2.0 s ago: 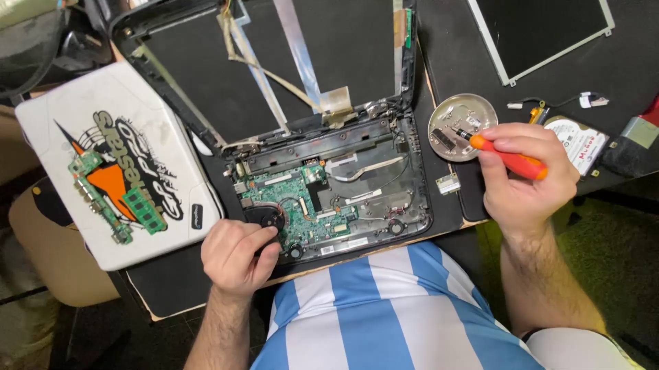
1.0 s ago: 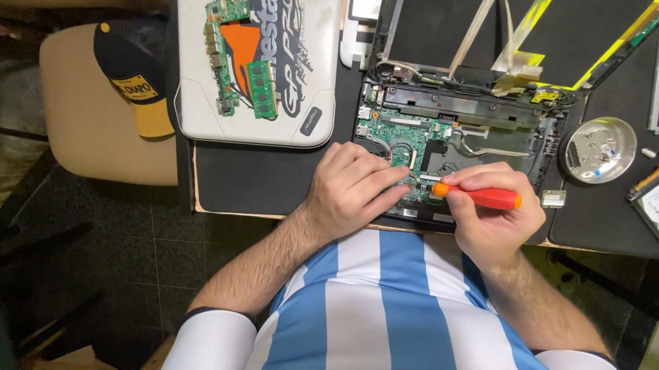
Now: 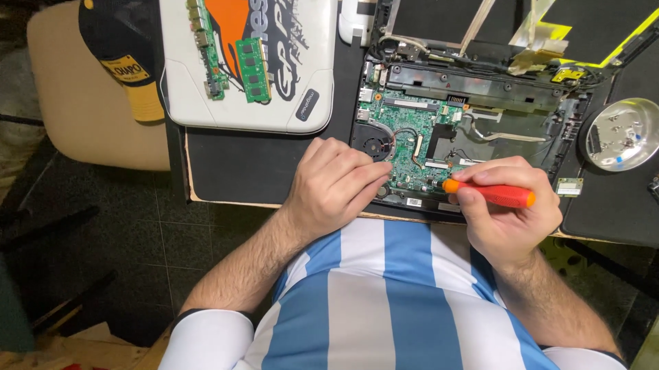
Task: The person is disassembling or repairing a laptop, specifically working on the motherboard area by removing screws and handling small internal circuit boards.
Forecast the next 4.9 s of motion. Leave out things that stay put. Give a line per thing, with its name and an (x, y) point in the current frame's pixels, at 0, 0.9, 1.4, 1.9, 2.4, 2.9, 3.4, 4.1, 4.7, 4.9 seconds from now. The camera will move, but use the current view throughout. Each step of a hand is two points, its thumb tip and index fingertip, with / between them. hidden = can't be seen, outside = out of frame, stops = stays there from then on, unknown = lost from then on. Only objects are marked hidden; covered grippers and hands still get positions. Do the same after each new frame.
orange-handled screwdriver: (481, 192) (425, 186) (400, 194) hidden hidden hidden (388, 185) stops
left hand: (387, 171)/(387, 167) (370, 196)/(363, 193) (378, 194)/(362, 189) (368, 192)/(351, 195) (372, 192)/(355, 193) (369, 199)/(353, 196) (368, 195)/(353, 198) (370, 199)/(351, 201) stops
right hand: (462, 184)/(480, 178) (408, 184)/(424, 175) (387, 194)/(392, 189) (390, 177)/(411, 201) (390, 177)/(410, 198) (395, 188)/(404, 200) (381, 197)/(421, 193) (405, 195)/(420, 203) (414, 188)/(423, 195) (386, 198)/(430, 205)

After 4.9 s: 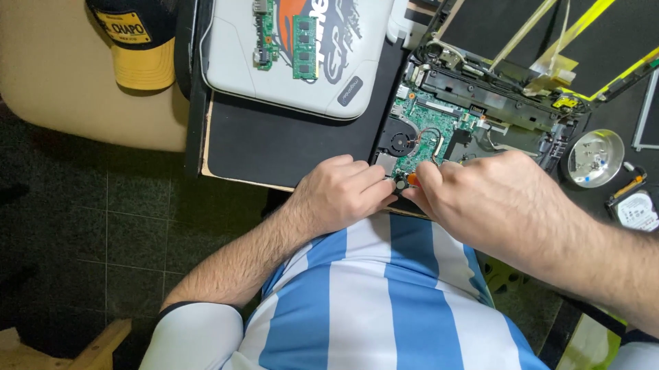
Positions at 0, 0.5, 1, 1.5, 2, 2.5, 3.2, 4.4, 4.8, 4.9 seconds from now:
orange-handled screwdriver: (414, 180) (412, 176) (419, 182) (426, 188) (434, 194) (588, 235) (515, 134) (479, 145) stops
left hand: (400, 190)/(375, 192) (400, 191)/(380, 191) (402, 195)/(381, 186) (402, 192)/(381, 186) (406, 198)/(393, 180) (372, 150)/(382, 139) (474, 140)/(470, 118) (472, 120)/(465, 114) (470, 123)/(453, 136) (464, 128)/(466, 133)
right hand: (411, 190)/(453, 198) (452, 171)/(453, 196) (434, 174)/(438, 196) (436, 180)/(435, 197) (444, 200)/(457, 205) (612, 237)/(579, 228) (509, 138)/(508, 116) (477, 137)/(489, 140) stops

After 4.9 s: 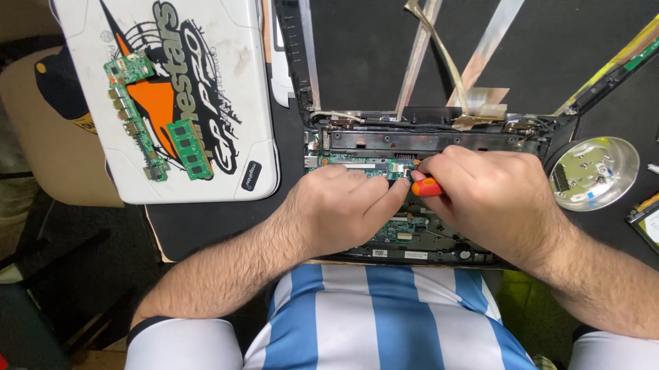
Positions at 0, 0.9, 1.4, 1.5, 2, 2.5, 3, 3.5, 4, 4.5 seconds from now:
orange-handled screwdriver: (425, 187) (425, 189) (494, 191) (484, 187) (457, 182) (451, 178) (453, 174) (451, 172) (449, 172) (464, 160)
left hand: (389, 185)/(396, 188) (399, 190)/(397, 177) (401, 190)/(397, 174) (399, 189)/(397, 175) (398, 181)/(389, 184) (397, 179)/(383, 188) (395, 178)/(387, 179) (390, 172)/(374, 192) (392, 174)/(375, 196) (394, 179)/(378, 196)
right hand: (421, 176)/(444, 180) (423, 179)/(439, 175) (489, 214)/(461, 184) (462, 199)/(460, 179) (434, 181)/(435, 173) (419, 183)/(438, 170) (422, 182)/(432, 166) (422, 180)/(431, 165) (421, 182)/(428, 164) (431, 172)/(449, 157)

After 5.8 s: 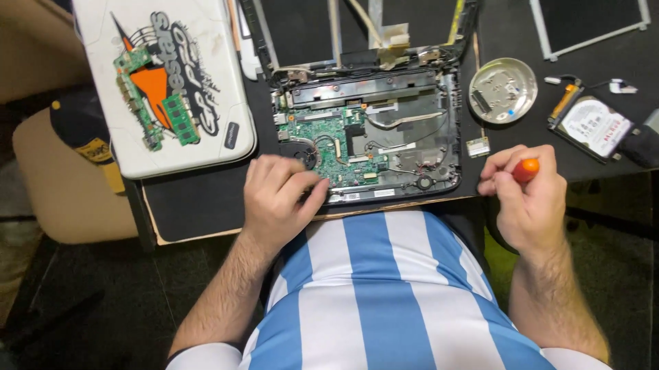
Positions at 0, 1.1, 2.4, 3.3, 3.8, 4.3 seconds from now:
orange-handled screwdriver: (523, 172) (394, 187) (384, 192) stops
left hand: (326, 175)/(316, 181) (336, 161)/(328, 167) (339, 172)/(329, 172) stops
right hand: (505, 172)/(511, 173) (371, 189)/(375, 185) (365, 193)/(365, 192) stops

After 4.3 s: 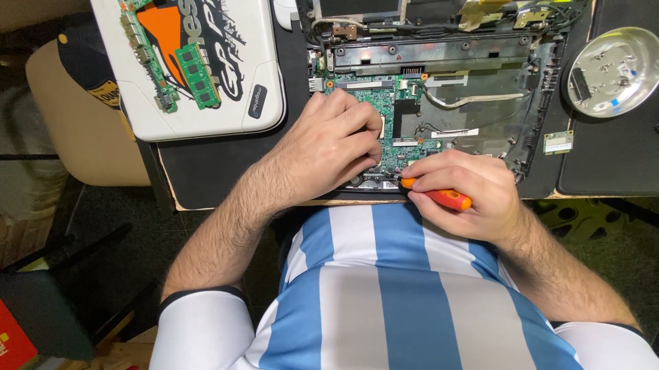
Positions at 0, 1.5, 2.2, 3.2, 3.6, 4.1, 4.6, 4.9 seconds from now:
orange-handled screwdriver: (436, 193) (436, 192) (448, 196) (579, 165) (582, 139) (536, 194) (500, 192) (497, 186)
small wireless card with white label: (557, 142) (557, 142) (557, 142) (557, 142) (566, 152) (463, 204) (424, 176) (423, 171)
left hand: (380, 156)/(366, 155) (383, 156)/(374, 150) (380, 156)/(375, 151) (365, 168)/(344, 179) (366, 167)/(345, 180) (448, 230)/(442, 209) (411, 174)/(409, 190) (411, 168)/(410, 183)
right hand: (409, 190)/(411, 190) (410, 189)/(410, 191) (416, 192)/(421, 191) (579, 172)/(569, 130) (552, 165)/(593, 148) (458, 207)/(479, 199) (434, 180)/(436, 174) (433, 174)/(433, 173)

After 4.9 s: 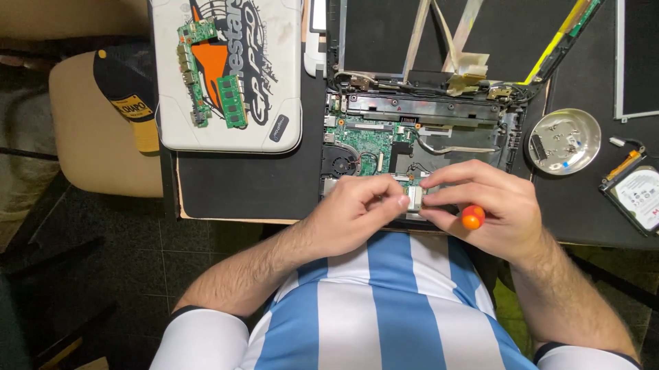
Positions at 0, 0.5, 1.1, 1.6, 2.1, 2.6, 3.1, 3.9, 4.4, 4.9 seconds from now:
orange-handled screwdriver: (472, 217) (430, 168) (436, 166) (436, 163) (434, 169) (442, 182) (491, 223) (640, 176) (641, 179) (635, 177)
small wireless card with white label: (414, 197) (403, 161) (400, 161) (400, 161) (403, 160) (404, 160) (411, 159) (418, 157) stops
left hand: (403, 197)/(401, 210) (386, 180)/(369, 177) (387, 179)/(370, 176) (394, 192)/(383, 180) (394, 204)/(396, 170) (406, 215)/(401, 168) (410, 217)/(405, 169) (406, 199)/(407, 166) (403, 186)/(409, 162) (404, 182)/(413, 161)
right hand: (421, 203)/(421, 202) (422, 170)/(421, 163) (412, 175)/(424, 168) (415, 163)/(418, 162) (428, 172)/(425, 163) (434, 183)/(429, 177) (470, 218)/(458, 208) (628, 161)/(648, 161) (627, 162)/(645, 165) (615, 156)/(629, 163)

